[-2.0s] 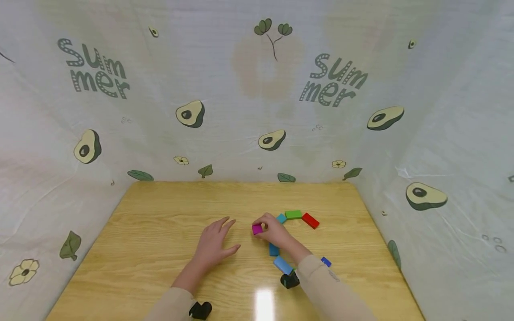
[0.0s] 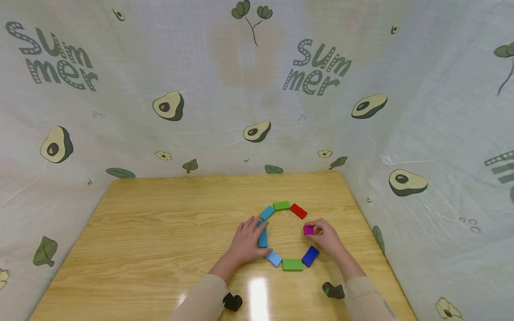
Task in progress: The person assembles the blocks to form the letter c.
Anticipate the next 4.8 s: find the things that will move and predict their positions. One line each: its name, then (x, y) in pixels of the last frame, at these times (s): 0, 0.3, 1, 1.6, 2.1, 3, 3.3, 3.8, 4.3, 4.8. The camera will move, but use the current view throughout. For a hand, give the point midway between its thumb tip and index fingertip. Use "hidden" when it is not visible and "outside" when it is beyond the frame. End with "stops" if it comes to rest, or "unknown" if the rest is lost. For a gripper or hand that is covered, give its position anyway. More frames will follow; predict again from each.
small magenta block: (308, 230) (314, 233) (318, 237) (317, 239) (315, 239) stops
right hand: (308, 233) (314, 236) (318, 240) (321, 240) (320, 241) (318, 243) (318, 243) (319, 243) (319, 239) (314, 232)

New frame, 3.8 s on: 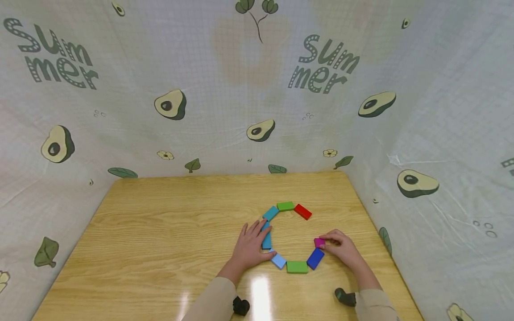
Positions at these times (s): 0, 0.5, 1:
right hand: (324, 245) (324, 241) (319, 233)

